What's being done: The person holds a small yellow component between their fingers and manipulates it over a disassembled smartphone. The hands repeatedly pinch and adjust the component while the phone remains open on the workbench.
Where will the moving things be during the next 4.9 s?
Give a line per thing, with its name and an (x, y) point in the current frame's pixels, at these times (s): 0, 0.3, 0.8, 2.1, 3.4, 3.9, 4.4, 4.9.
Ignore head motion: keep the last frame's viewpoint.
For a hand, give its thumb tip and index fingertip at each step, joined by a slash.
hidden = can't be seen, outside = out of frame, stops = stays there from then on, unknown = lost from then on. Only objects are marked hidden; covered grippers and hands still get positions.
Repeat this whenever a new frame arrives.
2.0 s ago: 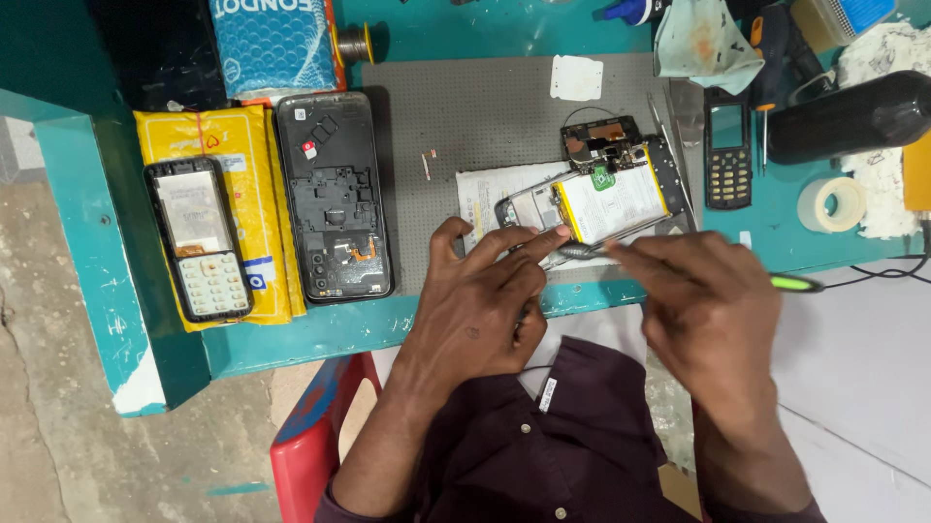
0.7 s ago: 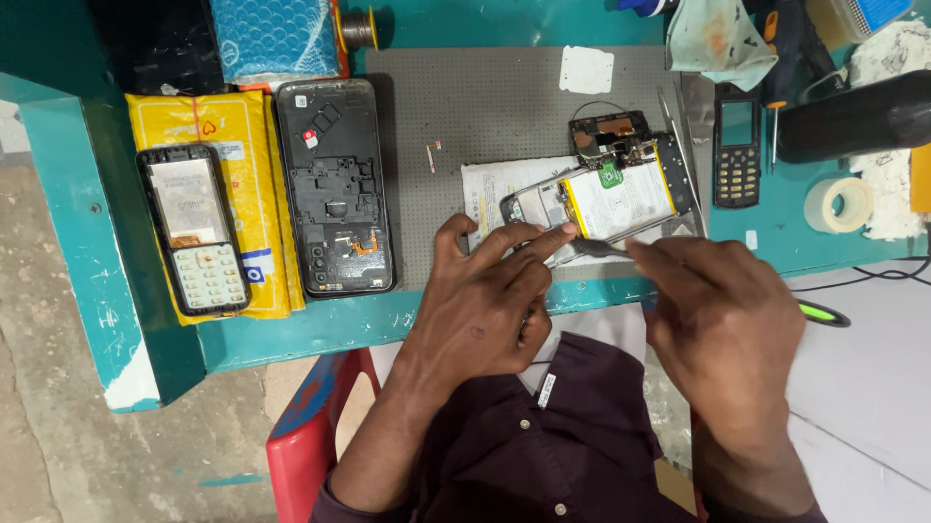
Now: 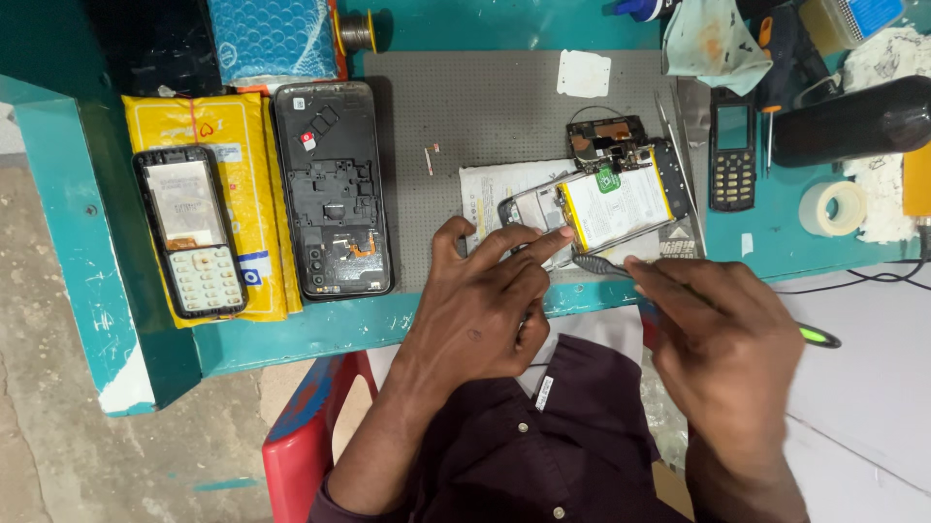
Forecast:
green and black Colgate toothbrush: (707, 301) (691, 300) (686, 292) (706, 147) stops
small yellow flex cable component: hidden hidden hidden (600, 318) (602, 310) (617, 328) (626, 329) (624, 326)
left hand: (532, 306)/(527, 300) (535, 304)/(528, 301) (539, 303)/(533, 300) (602, 332)/(594, 320) (588, 324)/(593, 307) (618, 342)/(612, 313) (605, 335)/(616, 304) (605, 336)/(614, 305)
right hand: (651, 303)/(633, 260) (654, 306)/(617, 262) (649, 299)/(618, 260) (602, 332)/(612, 298) (617, 314)/(619, 293) (627, 346)/(624, 327) (630, 343)/(629, 324) (629, 340)/(627, 317)

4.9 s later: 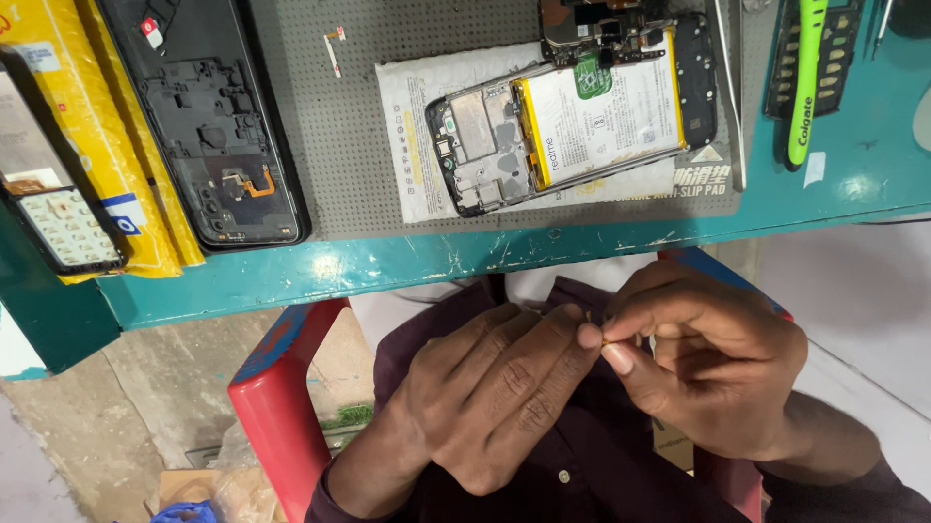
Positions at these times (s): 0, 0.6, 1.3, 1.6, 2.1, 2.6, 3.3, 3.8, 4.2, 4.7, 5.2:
small yellow flex cable component: (602, 338) (600, 337) (599, 336) (598, 337) (599, 336) (595, 337) (595, 336) (596, 336) (595, 336) (594, 329) (569, 255)
left hand: (569, 358)/(584, 323) (571, 359)/(577, 326) (562, 357)/(582, 320) (575, 364)/(581, 323) (567, 366)/(577, 326) (568, 364)/(579, 326) (569, 364)/(578, 324) (571, 361)/(576, 322) (572, 364)/(577, 321) (567, 365)/(577, 318) (522, 289)/(548, 260)
right hand: (612, 345)/(614, 316) (608, 340)/(613, 315) (603, 337)/(612, 314) (603, 341)/(614, 312) (600, 339)/(613, 315) (598, 339)/(611, 310) (598, 340)/(612, 310) (599, 341)/(611, 310) (599, 339)/(613, 310) (593, 331)/(611, 308) (588, 262)/(584, 246)

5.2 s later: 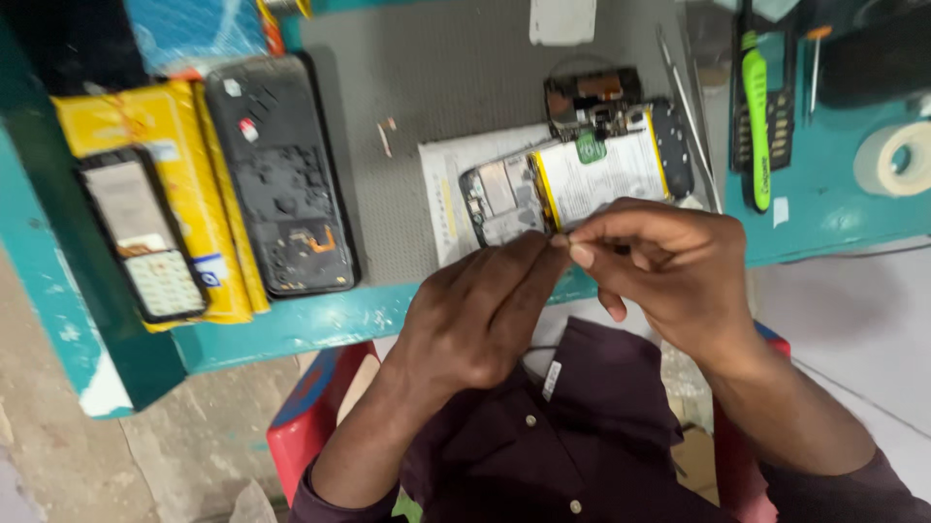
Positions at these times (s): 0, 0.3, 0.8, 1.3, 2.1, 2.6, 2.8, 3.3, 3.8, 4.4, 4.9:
small yellow flex cable component: (567, 241) (559, 216) (561, 211) (559, 209) (554, 211) (552, 211) stops
left hand: (530, 270)/(550, 240) (520, 250)/(545, 219) (533, 238)/(548, 209) (546, 224)/(537, 187) (541, 228)/(535, 191) (541, 227)/(535, 189) (541, 232)/(533, 191) stops
right hand: (585, 250)/(580, 236) (572, 225)/(567, 212) (578, 218)/(578, 204) (578, 216)/(577, 192) (565, 219)/(576, 189) stops

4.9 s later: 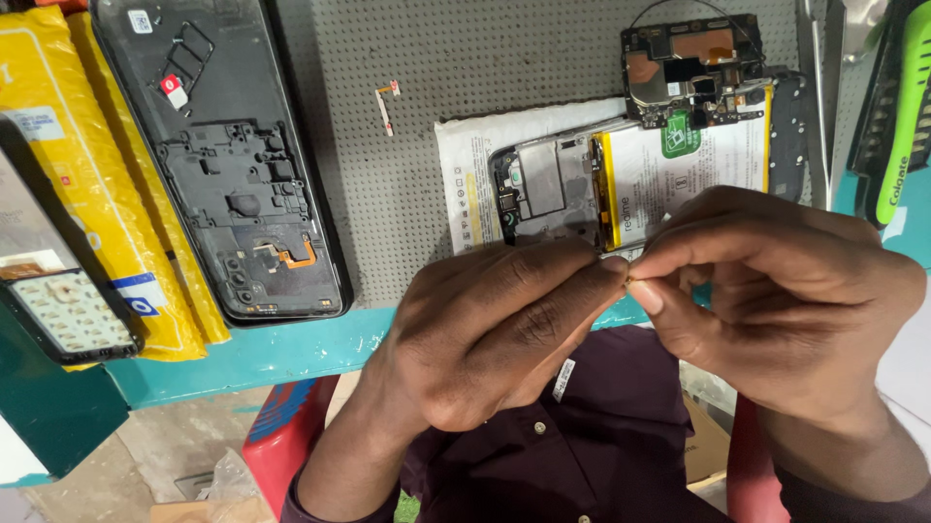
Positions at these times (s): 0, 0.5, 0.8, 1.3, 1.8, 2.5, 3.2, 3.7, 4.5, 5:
small yellow flex cable component: (627, 280) (625, 278) (626, 274) (609, 284) (615, 284) (613, 309) (601, 308) (600, 296) (611, 287) (630, 290)
left hand: (608, 308)/(608, 266) (611, 306)/(612, 264) (607, 293)/(604, 254) (576, 293)/(582, 267) (577, 290)/(594, 269) (590, 340)/(602, 306) (571, 330)/(579, 315) (576, 314)/(586, 310) (587, 303)/(591, 276) (606, 302)/(628, 285)
right hand: (638, 277)/(652, 243) (636, 272)/(649, 241) (645, 268)/(660, 228) (633, 308)/(641, 265) (628, 294)/(645, 264) (638, 321)/(622, 314) (610, 349)/(623, 313) (606, 323)/(639, 308) (625, 289)/(655, 266) (648, 288)/(649, 261)

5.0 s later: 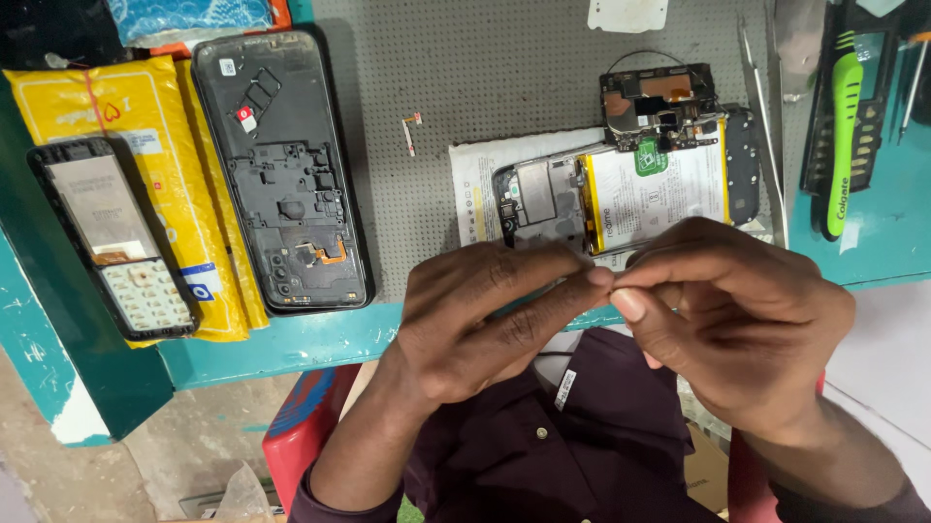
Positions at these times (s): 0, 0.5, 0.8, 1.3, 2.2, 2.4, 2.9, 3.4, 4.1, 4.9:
left hand: (592, 297)/(606, 277) (597, 306)/(601, 283) (599, 312)/(600, 286) (595, 317)/(596, 289) (600, 318)/(596, 289) (592, 321)/(591, 292) (589, 317)/(593, 289) (591, 317)/(591, 289) (585, 311)/(590, 287) (584, 312)/(595, 289)

